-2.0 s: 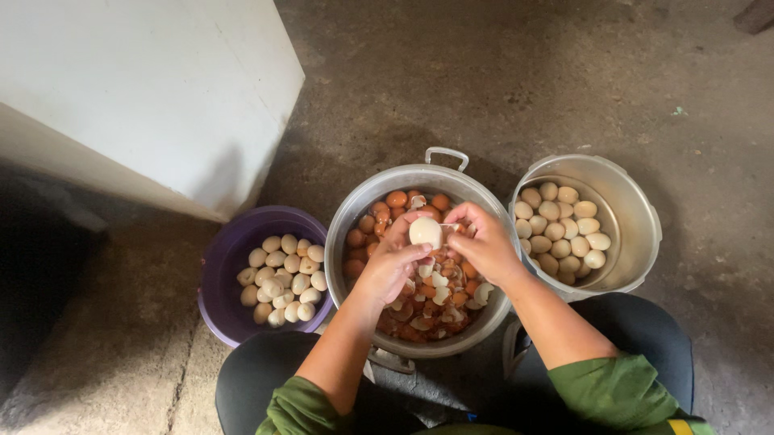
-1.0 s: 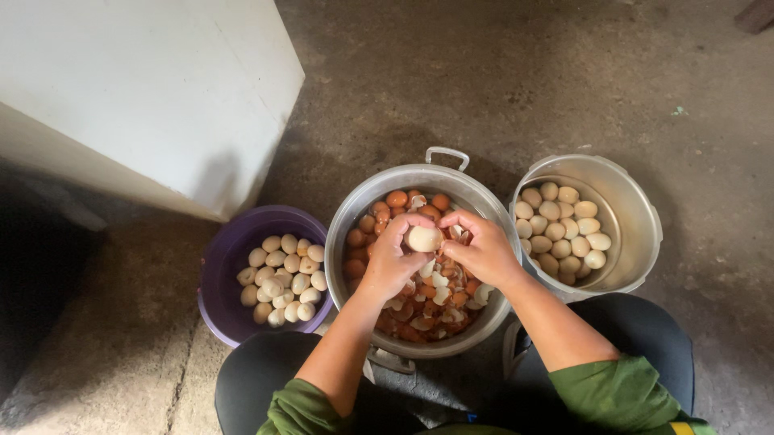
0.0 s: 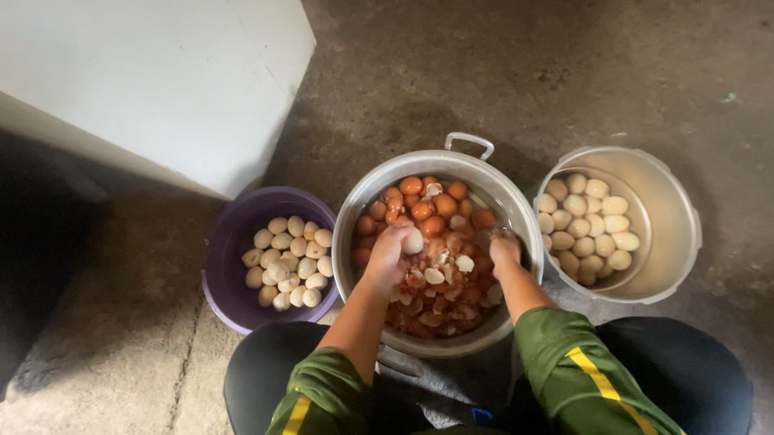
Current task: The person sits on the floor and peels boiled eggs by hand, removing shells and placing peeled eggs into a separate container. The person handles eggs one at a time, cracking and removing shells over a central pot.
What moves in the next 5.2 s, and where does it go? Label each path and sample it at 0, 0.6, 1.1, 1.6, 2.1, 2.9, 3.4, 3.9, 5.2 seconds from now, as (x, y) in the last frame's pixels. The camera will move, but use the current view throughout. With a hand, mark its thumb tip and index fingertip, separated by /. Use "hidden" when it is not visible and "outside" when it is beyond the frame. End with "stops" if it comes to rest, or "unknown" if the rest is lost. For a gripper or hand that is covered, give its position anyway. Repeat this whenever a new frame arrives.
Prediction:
peeled white boiled egg: (411, 240) (406, 235) (426, 234) (443, 237) (310, 245) (306, 221) stops
brown-shelled boiled egg: hidden hidden hidden hidden hidden (453, 288) (459, 327) (463, 307) (452, 245)
left hand: (407, 228)/(410, 225) (392, 221)/(409, 229) (412, 225)/(418, 225) (405, 224)/(412, 224) (292, 244)/(307, 238) (376, 215)/(381, 211) (435, 254)/(443, 247) (454, 276)/(457, 269) (453, 264)/(448, 225)
right hand: (490, 223)/(490, 221) (486, 212)/(481, 211) (435, 211)/(429, 211) (453, 208)/(434, 225) (483, 252)/(485, 237) (444, 306)/(454, 288) (455, 346)/(463, 330) (465, 302)/(471, 298) (466, 262)/(480, 248)

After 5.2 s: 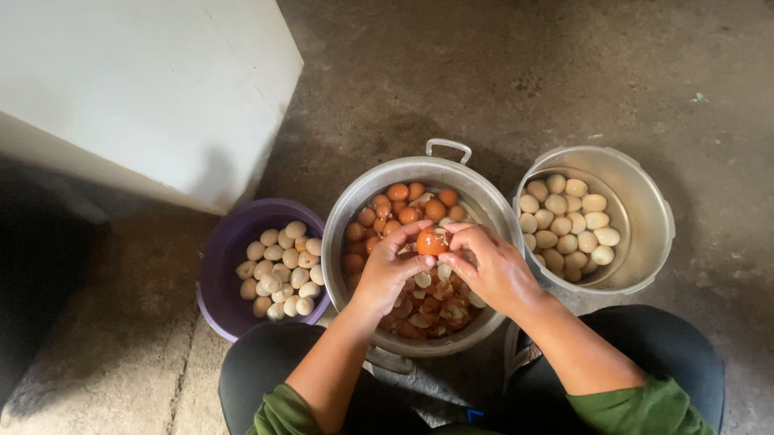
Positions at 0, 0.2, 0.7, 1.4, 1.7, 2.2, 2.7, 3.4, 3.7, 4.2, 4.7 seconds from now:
left hand: (433, 260)/(429, 224) (433, 260)/(428, 224) (428, 255)/(424, 225) (426, 251)/(426, 224) (426, 251)/(428, 224) (431, 249)/(432, 227) (419, 246)/(429, 223) (438, 258)/(424, 228) (419, 252)/(425, 226) (433, 256)/(430, 223) (422, 252)/(431, 224)
right hand: (444, 257)/(457, 242) (444, 259)/(449, 241) (445, 261)/(453, 242) (448, 263)/(456, 254) (448, 255)/(445, 224) (450, 245)/(446, 219) (456, 241)/(441, 222) (446, 245)/(444, 226) (459, 224)/(449, 218) (444, 252)/(436, 229) (459, 222)/(447, 226)

